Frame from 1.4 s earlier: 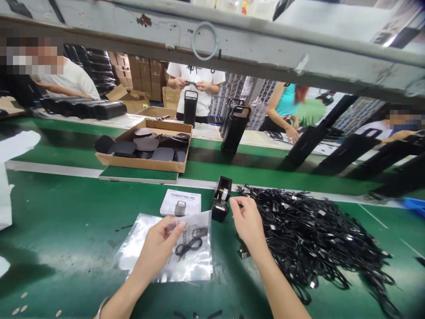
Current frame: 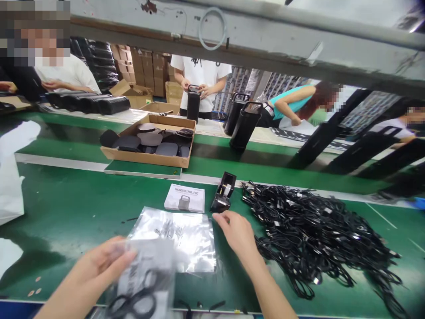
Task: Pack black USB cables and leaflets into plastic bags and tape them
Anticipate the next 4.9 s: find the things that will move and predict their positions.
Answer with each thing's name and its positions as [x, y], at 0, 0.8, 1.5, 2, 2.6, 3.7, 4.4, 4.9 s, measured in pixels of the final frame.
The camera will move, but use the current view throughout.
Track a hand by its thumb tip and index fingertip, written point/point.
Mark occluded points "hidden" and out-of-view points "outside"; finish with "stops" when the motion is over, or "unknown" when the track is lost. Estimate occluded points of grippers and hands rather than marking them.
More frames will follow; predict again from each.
Thunder Trail Pro leaflet: [185, 198] [184, 199] [228, 250] [226, 251] [211, 258] [191, 236] [180, 236] [180, 236]
coiled black USB cable: hidden hidden hidden hidden hidden hidden [232, 235] [202, 244]
right hand: [218, 215]/[220, 225] [194, 206]/[194, 206] [243, 248]/[243, 255] [243, 248]/[241, 254] [228, 258]/[228, 267] [199, 243]/[200, 244] [242, 246]/[233, 242] [207, 246]/[204, 245]

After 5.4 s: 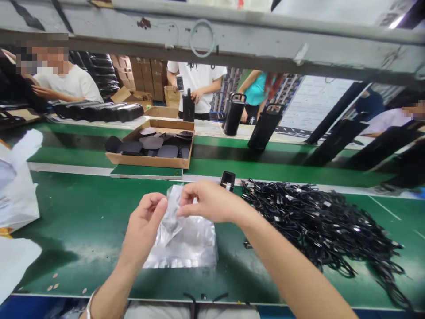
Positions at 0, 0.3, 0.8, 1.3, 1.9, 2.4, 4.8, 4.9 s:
Thunder Trail Pro leaflet: [170, 222] [193, 234] [194, 229] [193, 225] [195, 228] [193, 230] hidden hidden
clear plastic bag: [170, 220] [192, 235] [194, 229] [193, 225] [195, 228] [193, 231] hidden hidden
coiled black USB cable: [173, 230] [192, 242] [194, 233] [198, 234] [200, 236] [198, 240] hidden hidden
Thunder Trail Pro leaflet: [187, 197] [187, 197] [187, 197] [187, 197] [187, 197] [187, 197] [186, 232] [197, 241]
left hand: [167, 201]/[167, 200] [171, 221]/[186, 192] [183, 211]/[192, 215] [183, 214]/[183, 212] [190, 213]/[188, 218] [186, 215]/[183, 224] [172, 225]/[177, 225] unknown
right hand: [178, 217]/[185, 213] [184, 218]/[190, 217] [216, 224]/[214, 195] [211, 210]/[206, 209] [225, 202]/[225, 198] [232, 195]/[229, 196] [203, 228]/[202, 220] [216, 234]/[215, 238]

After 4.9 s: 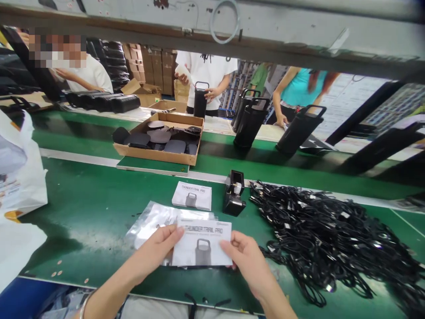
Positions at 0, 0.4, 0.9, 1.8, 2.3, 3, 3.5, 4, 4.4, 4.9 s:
Thunder Trail Pro leaflet: [202, 243] [233, 248] [225, 239] [222, 260] [219, 265] [217, 249] [195, 229] stops
clear plastic bag: [166, 227] [178, 233] [178, 235] [179, 237] [181, 237] [183, 235] stops
coiled black USB cable: hidden hidden hidden hidden hidden hidden hidden [236, 238] [225, 233] [213, 241]
right hand: [222, 238]/[221, 241] [245, 252]/[243, 257] [235, 246]/[233, 250] [233, 268]/[230, 269] [229, 266]/[226, 276] [226, 250]/[227, 260] [264, 250]/[253, 232] [242, 235]/[240, 229] [231, 234]/[233, 233] [221, 238]/[219, 247]

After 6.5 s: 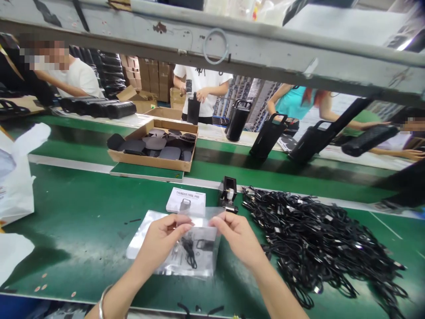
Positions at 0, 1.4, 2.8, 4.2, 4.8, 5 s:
Thunder Trail Pro leaflet: [186, 201] [186, 201] [184, 202] [236, 252] [231, 248] [217, 253]
right hand: [212, 220]/[209, 228] [227, 221]/[229, 232] [198, 212]/[197, 209] [252, 264]/[254, 280] [240, 266]/[234, 268] [228, 272]/[221, 270]

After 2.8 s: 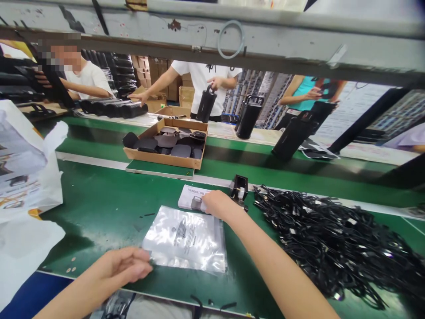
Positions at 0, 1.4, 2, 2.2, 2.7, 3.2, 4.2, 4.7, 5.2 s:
Thunder Trail Pro leaflet: [195, 198] [250, 250] [245, 245] [231, 249] [231, 262] [225, 264] [188, 231] stops
coiled black USB cable: hidden hidden hidden hidden hidden hidden hidden [268, 284] [220, 252]
right hand: [210, 208]/[208, 205] [265, 263]/[268, 279] [254, 264]/[247, 266] [241, 268]/[233, 267] [242, 279]/[241, 295] [236, 279]/[238, 295] [221, 239]/[215, 239] [285, 286]/[275, 289] [229, 249]/[221, 252]

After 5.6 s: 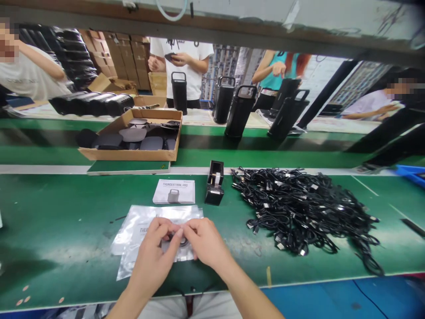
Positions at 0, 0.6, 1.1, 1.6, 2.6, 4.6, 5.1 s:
Thunder Trail Pro leaflet: [156, 234] [155, 245] [177, 239] [185, 237] [185, 238] hidden hidden
clear plastic bag: [159, 235] [143, 250] [172, 238] [183, 237] [183, 239] hidden hidden
coiled black USB cable: [177, 237] [138, 248] [168, 246] [182, 245] [181, 240] hidden hidden
Thunder Trail Pro leaflet: [175, 191] [175, 191] [175, 191] [175, 191] [175, 191] [172, 192] [191, 255]
left hand: [179, 232]/[179, 234] [124, 225]/[151, 188] [164, 217]/[174, 218] [172, 219]/[174, 216] [173, 219]/[165, 234] unknown
right hand: [183, 225]/[184, 241] [121, 227]/[132, 230] [193, 232]/[191, 199] [197, 214]/[192, 216] [214, 189]/[214, 195] [187, 197]/[183, 199] [211, 243]/[209, 244]

